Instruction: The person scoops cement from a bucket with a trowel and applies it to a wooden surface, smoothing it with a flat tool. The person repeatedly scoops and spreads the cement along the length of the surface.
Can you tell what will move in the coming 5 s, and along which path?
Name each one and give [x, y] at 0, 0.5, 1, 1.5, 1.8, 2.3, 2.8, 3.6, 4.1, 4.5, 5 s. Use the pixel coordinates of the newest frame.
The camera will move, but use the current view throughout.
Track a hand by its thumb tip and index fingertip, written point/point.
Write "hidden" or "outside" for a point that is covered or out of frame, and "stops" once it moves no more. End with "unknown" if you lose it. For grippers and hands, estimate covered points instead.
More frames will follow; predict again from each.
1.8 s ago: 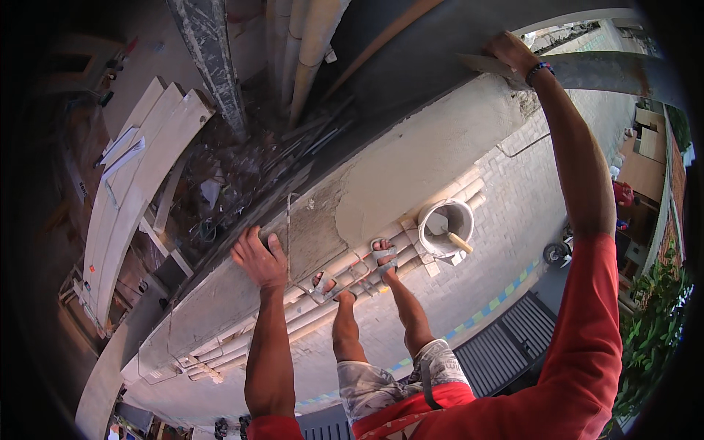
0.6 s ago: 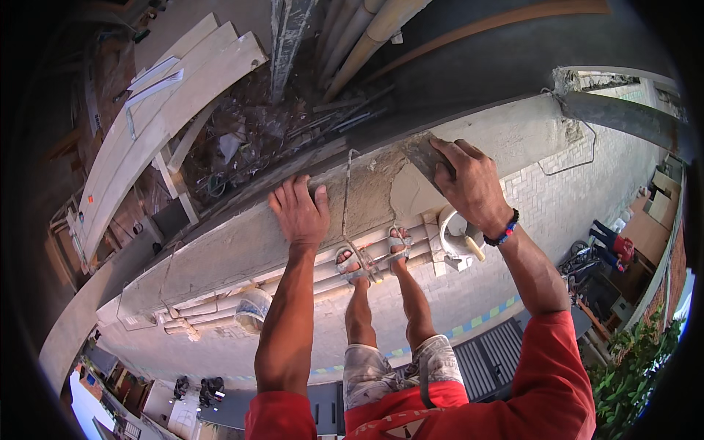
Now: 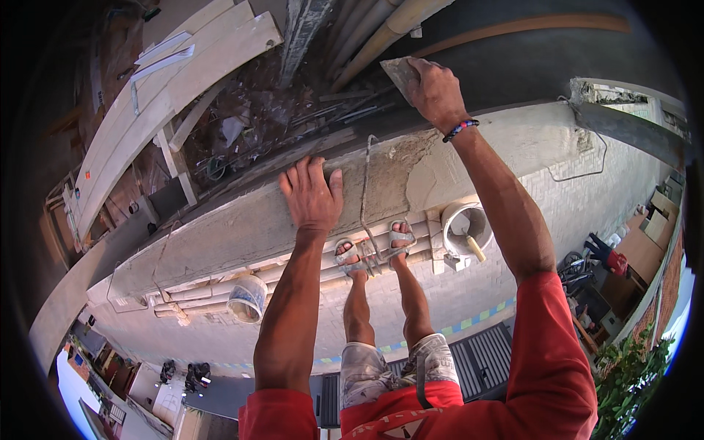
flat rectangular plastering float: [404, 77] [449, 121] [453, 187] [518, 124] [534, 147] [491, 184] [549, 180] [559, 140] [556, 116] [419, 206] [454, 190]
left hand: [337, 173]/[319, 159] [333, 174]/[316, 161] [328, 175]/[310, 161] [325, 174]/[308, 162] [324, 172]/[305, 161] [318, 172]/[299, 161] [320, 171]/[298, 161] [319, 173]/[295, 161] [317, 173]/[293, 163] [316, 173]/[295, 163] [322, 171]/[301, 161]
right hand: [415, 79]/[412, 63] [466, 134]/[465, 106] [461, 202]/[466, 169] [522, 143]/[531, 123] [539, 159]/[547, 146] [496, 200]/[505, 182] [552, 190]/[554, 179] [562, 154]/[569, 141] [561, 129]/[567, 115] [438, 216]/[439, 188] [471, 204]/[474, 182]

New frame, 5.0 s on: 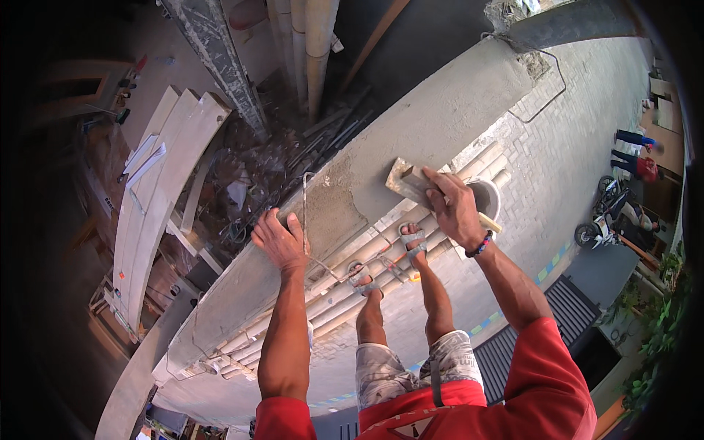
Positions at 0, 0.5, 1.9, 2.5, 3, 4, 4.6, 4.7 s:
flat rectangular plastering float: [412, 184] [416, 108] [449, 99] [497, 66] [424, 114] [436, 48] [358, 127] [356, 133]
left hand: [292, 213]/[275, 209] [299, 213]/[281, 208] [294, 217]/[276, 213] [299, 213]/[281, 208] [293, 220]/[276, 215] [302, 216]/[284, 209] stops
right hand: [436, 190]/[431, 167] [436, 116]/[421, 93] [463, 109]/[461, 87] [506, 76]/[506, 57] [445, 124]/[440, 98] [438, 37]/[436, 39] [355, 108]/[348, 115] [354, 111]/[342, 118]

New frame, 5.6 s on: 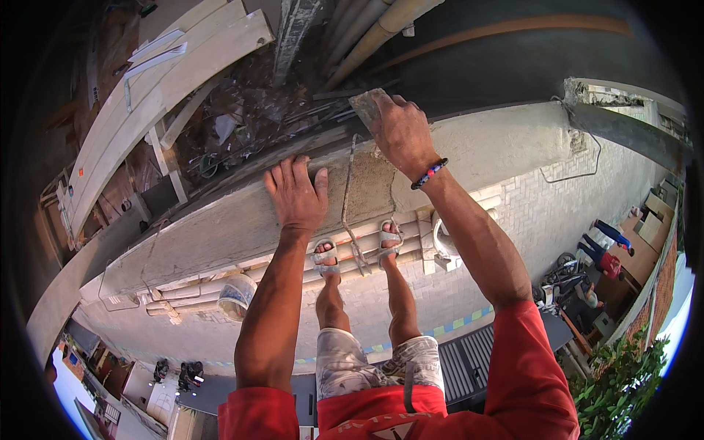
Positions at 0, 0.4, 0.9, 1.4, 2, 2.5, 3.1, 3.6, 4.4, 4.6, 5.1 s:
flat rectangular plastering float: [374, 111] [475, 102] [417, 184] [532, 137] [479, 159] [428, 183] [519, 135] [477, 195] [433, 205] [454, 226] [488, 212]
left hand: [323, 172]/[304, 158] [323, 173]/[304, 159] [316, 173]/[296, 159] [308, 171]/[289, 160] [303, 171]/[283, 161] [305, 168]/[285, 158] [307, 171]/[285, 159] [313, 169]/[289, 158] [317, 164]/[296, 151] [313, 165]/[293, 153] [308, 165]/[292, 154]
right hand: [384, 118]/[377, 96] [484, 107]/[481, 83] [429, 206]/[432, 172] [535, 152]/[551, 131] [487, 182]/[503, 156] [436, 206]/[443, 178] [528, 150]/[534, 133] [484, 206]/[492, 188] [433, 223]/[447, 211] [454, 242]/[466, 229] [485, 224]/[498, 213]

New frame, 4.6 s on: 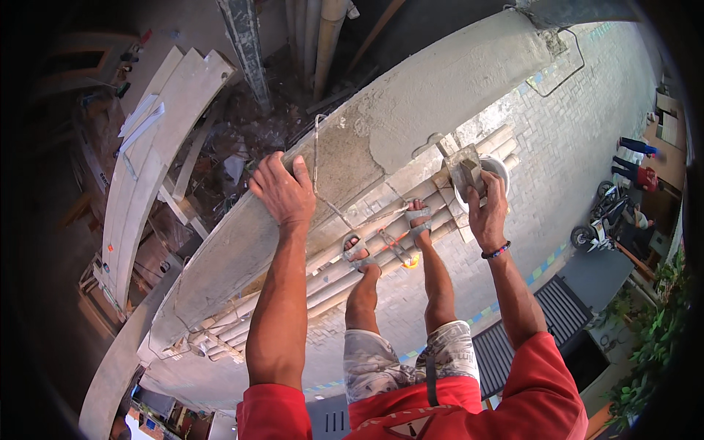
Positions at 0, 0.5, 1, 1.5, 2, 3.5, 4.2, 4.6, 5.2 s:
flat rectangular plastering float: [465, 173] [496, 147] [485, 92] [521, 84] [415, 191] [514, 122] [474, 172] [500, 87] [462, 255]
left hand: [299, 158]/[279, 153] [296, 160]/[278, 155] [295, 160]/[276, 155] [295, 162]/[276, 155] [298, 158]/[276, 155] [288, 162]/[269, 159] [286, 164]/[266, 162] [288, 159]/[270, 155] [282, 168]/[266, 158]
right hand: [471, 191]/[479, 171] [498, 161]/[506, 145] [494, 111]/[502, 95] [526, 91]/[535, 85] [430, 214]/[431, 191] [521, 134]/[528, 125] [486, 186]/[489, 162] [505, 109]/[514, 85] [471, 255]/[466, 247]

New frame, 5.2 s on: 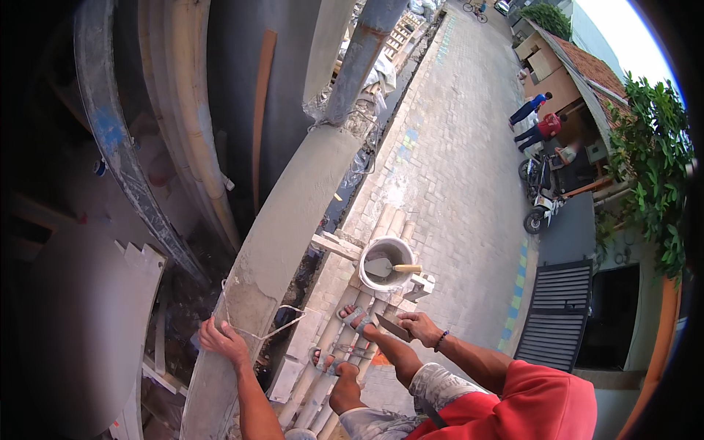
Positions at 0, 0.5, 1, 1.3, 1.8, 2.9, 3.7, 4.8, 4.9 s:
flat rectangular plastering float: [394, 327] [372, 309] [349, 293] [340, 267] [361, 249] [369, 255] [347, 266] [342, 275] [351, 270]
wooden-handled metal trowel: [392, 267] [392, 267] [392, 267] [394, 267] [401, 256] [397, 265] [379, 255] [403, 251] [411, 257]
left hand: [222, 323]/[210, 320] [358, 343]/[351, 331] [345, 299]/[342, 291] [337, 272]/[338, 271] [354, 252]/[358, 248] [364, 256]/[362, 253] [338, 270]/[339, 253] [333, 282]/[332, 261] [343, 278]/[341, 257]
right hand: [400, 322]/[395, 319] [379, 307]/[370, 314] [380, 298]/[378, 299] [405, 267]/[406, 264] [412, 263]/[414, 262] [410, 265]/[410, 263] [385, 267]/[387, 257] [414, 266]/[418, 263] [423, 268]/[428, 264]

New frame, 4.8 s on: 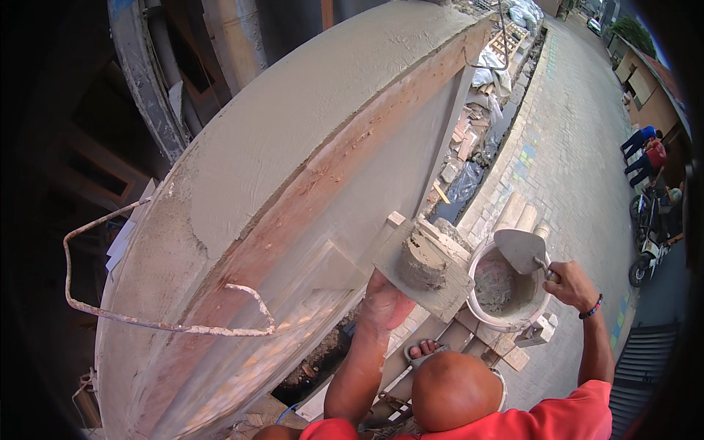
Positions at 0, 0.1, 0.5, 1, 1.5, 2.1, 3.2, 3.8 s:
flat rectangular plastering float: [422, 271] [444, 263] [455, 263] [423, 263] [439, 280] [464, 164] [225, 188] [276, 213]
wooden-handled metal trowel: [532, 257] [541, 272] [513, 281] [525, 294] stops
left hand: [399, 280]/[408, 238] [422, 277]/[427, 233] [437, 278]/[437, 239] [409, 279]/[403, 236] [423, 287]/[426, 252] [370, 343]/[352, 318] [145, 238]/[150, 245] [146, 244]/[146, 242]
right hand: [547, 286]/[553, 281] [556, 292]/[563, 288] [521, 282]/[520, 277] [544, 262]/[561, 253] [498, 272]/[477, 274] [492, 180]/[456, 167] [236, 184]/[212, 154] [299, 215]/[271, 176]

